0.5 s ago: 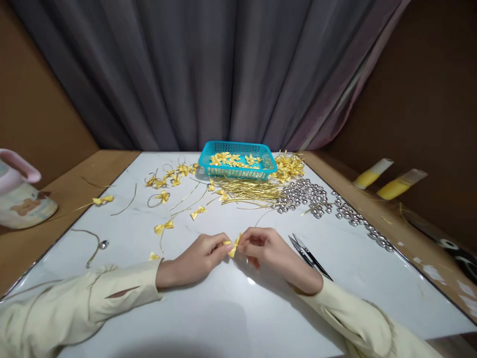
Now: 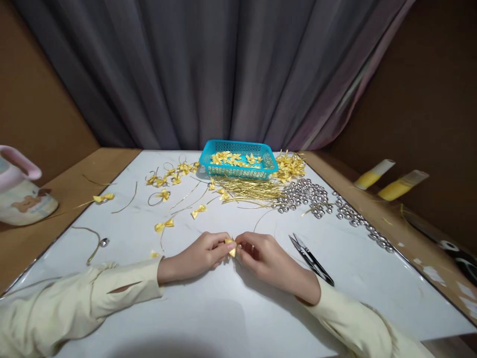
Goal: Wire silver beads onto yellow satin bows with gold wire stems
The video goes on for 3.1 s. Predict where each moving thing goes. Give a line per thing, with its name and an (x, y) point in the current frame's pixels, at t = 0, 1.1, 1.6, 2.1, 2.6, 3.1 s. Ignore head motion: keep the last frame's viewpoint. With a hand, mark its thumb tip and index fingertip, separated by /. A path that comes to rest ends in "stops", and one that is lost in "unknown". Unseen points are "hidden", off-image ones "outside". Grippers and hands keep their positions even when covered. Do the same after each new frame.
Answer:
right hand: (241, 249)/(234, 252) (245, 243)/(238, 246) (239, 248)/(233, 251) (244, 247)/(237, 256) (246, 240)/(244, 247) (240, 249)/(237, 253)

